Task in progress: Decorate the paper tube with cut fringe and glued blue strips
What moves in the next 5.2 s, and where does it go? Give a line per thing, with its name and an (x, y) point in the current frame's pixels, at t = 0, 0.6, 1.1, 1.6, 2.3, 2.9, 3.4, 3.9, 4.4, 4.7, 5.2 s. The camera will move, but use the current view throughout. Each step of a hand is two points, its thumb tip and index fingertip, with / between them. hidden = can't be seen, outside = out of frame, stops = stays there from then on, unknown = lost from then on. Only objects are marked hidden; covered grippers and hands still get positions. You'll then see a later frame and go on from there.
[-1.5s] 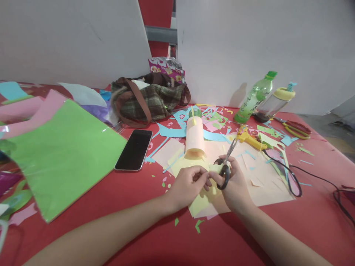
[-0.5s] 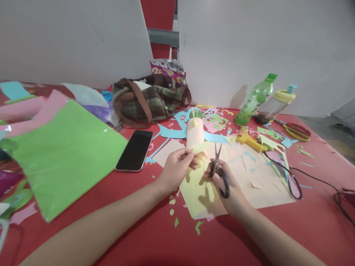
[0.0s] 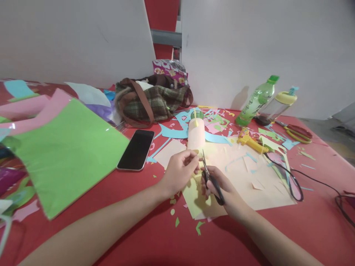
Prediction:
black-handled scissors: (207, 175) (208, 175) (208, 175) (204, 178) (221, 173) (223, 172) (224, 171) (210, 177) stops
small yellow paper piece: (200, 154) (201, 155) (201, 154) (195, 154) (203, 180) (206, 181) (208, 177) (202, 158) (203, 161) stops
left hand: (199, 158)/(199, 166) (201, 160)/(199, 168) (199, 160)/(197, 169) (192, 160)/(190, 168) (199, 180)/(196, 189) (205, 182)/(203, 190) (208, 180)/(202, 189) (200, 158)/(200, 166) (202, 165)/(201, 174) (204, 164)/(202, 176) (204, 162)/(205, 173)
right hand: (206, 181)/(204, 173) (206, 181)/(204, 174) (205, 181)/(204, 174) (202, 186)/(200, 178) (208, 181)/(215, 169) (209, 181)/(216, 168) (210, 179)/(217, 167) (210, 187)/(202, 171) (211, 186)/(203, 171) (213, 185)/(204, 172) (214, 184)/(204, 174)

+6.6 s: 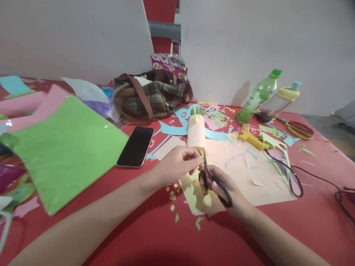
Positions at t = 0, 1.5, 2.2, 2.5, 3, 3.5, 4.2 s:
black-handled scissors: (208, 172) (220, 170) (219, 170) (221, 169) (211, 169) (209, 174) (209, 173)
small yellow paper piece: (202, 156) (203, 181) (206, 179) (208, 176) (202, 156) stops
left hand: (201, 162)/(203, 171) (200, 185)/(195, 190) (201, 180)/(200, 186) (207, 179)/(201, 186) (202, 159)/(201, 167) (201, 159)/(199, 168) (202, 162)/(201, 171)
right hand: (213, 183)/(202, 173) (207, 181)/(211, 166) (207, 180)/(212, 167) (208, 179)/(214, 165) (212, 179)/(205, 165) (213, 185)/(202, 165) (215, 184)/(202, 167)

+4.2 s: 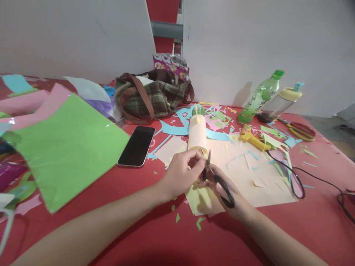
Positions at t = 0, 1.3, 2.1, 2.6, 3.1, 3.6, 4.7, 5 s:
black-handled scissors: (210, 174) (210, 173) (209, 174) (207, 175) (215, 171) (219, 175) (222, 168) (212, 172)
small yellow paper piece: (205, 157) (204, 156) (201, 156) (199, 155) (202, 162) (205, 186) (209, 177) (203, 155)
left hand: (204, 162)/(202, 171) (205, 160)/(203, 169) (200, 160)/(196, 168) (198, 161)/(194, 168) (199, 167)/(196, 174) (197, 188)/(193, 194) (207, 180)/(196, 186) (202, 158)/(201, 169)
right hand: (216, 184)/(204, 167) (215, 182)/(202, 170) (214, 185)/(202, 174) (211, 188)/(202, 176) (211, 181)/(210, 167) (205, 187)/(210, 171) (210, 179)/(214, 165) (215, 186)/(205, 166)

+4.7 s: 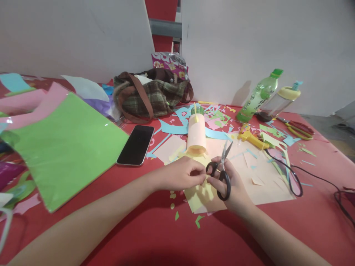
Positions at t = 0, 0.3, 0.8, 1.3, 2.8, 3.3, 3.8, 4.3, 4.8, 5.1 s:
black-handled scissors: (221, 167) (210, 170) (209, 173) (209, 173) (207, 173) (205, 174) (218, 170) (216, 172) (219, 169) (219, 168)
small yellow paper piece: (207, 176) (202, 153) (203, 157) (204, 157) (202, 156) (199, 156) (203, 181) (202, 184) (207, 179) (206, 177)
left hand: (206, 178)/(195, 185) (201, 156)/(199, 168) (202, 162)/(200, 172) (205, 161)/(200, 173) (201, 160)/(202, 170) (195, 162)/(192, 171) (198, 186)/(190, 189) (198, 187)/(192, 191) (203, 183)/(194, 189) (205, 179)/(196, 186)
right hand: (209, 177)/(213, 163) (213, 184)/(204, 164) (214, 186)/(202, 166) (213, 182)/(203, 166) (213, 183)/(201, 172) (207, 185)/(201, 175) (206, 183)/(210, 165) (204, 186)/(207, 168) (207, 180)/(211, 165) (207, 178)/(210, 164)

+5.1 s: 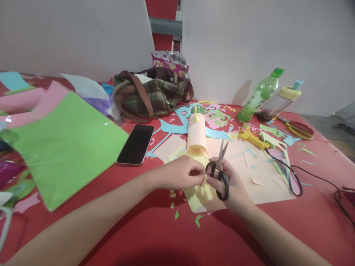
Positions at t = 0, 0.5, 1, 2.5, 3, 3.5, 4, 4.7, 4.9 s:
black-handled scissors: (219, 167) (210, 174) (209, 173) (207, 174) (215, 169) (218, 172) (228, 167) (214, 173) (211, 175)
small yellow paper piece: (206, 177) (203, 154) (204, 158) (202, 157) (202, 160) (204, 183) (210, 176) (205, 155) (206, 159)
left hand: (205, 178)/(196, 186) (202, 157)/(203, 167) (203, 161)/(202, 172) (201, 161)/(198, 171) (200, 166)/(195, 175) (197, 188)/(192, 191) (206, 182)/(202, 188) (204, 159)/(204, 170) (205, 162)/(205, 172)
right hand: (207, 178)/(210, 163) (212, 185)/(202, 166) (211, 184)/(202, 168) (209, 187)/(200, 173) (211, 180)/(209, 164) (206, 183)/(210, 168) (213, 175)/(220, 162) (210, 182)/(205, 167) (207, 186)/(203, 171)

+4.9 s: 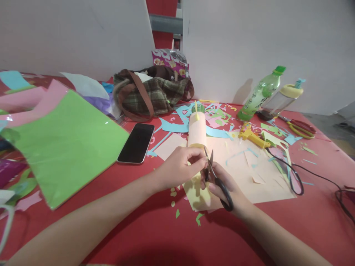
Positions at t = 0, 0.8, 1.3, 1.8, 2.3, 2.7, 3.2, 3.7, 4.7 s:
black-handled scissors: (212, 174) (211, 174) (210, 175) (208, 177) (220, 170) (219, 171) (227, 165) (212, 174) (211, 175)
small yellow paper piece: (207, 157) (207, 159) (205, 158) (200, 157) (203, 179) (204, 182) (210, 173) (206, 159) (207, 161)
left hand: (205, 161)/(205, 171) (205, 161)/(204, 172) (204, 162)/(204, 171) (197, 164)/(193, 174) (198, 183)/(191, 188) (199, 185)/(192, 190) (209, 175)/(199, 185) (206, 163)/(203, 173) (205, 162)/(204, 173)
right hand: (208, 185)/(204, 170) (206, 184)/(204, 172) (204, 185)/(202, 174) (200, 188)/(200, 177) (206, 180)/(211, 166) (206, 182)/(210, 167) (212, 174)/(218, 161) (206, 186)/(204, 173) (204, 186)/(203, 173)

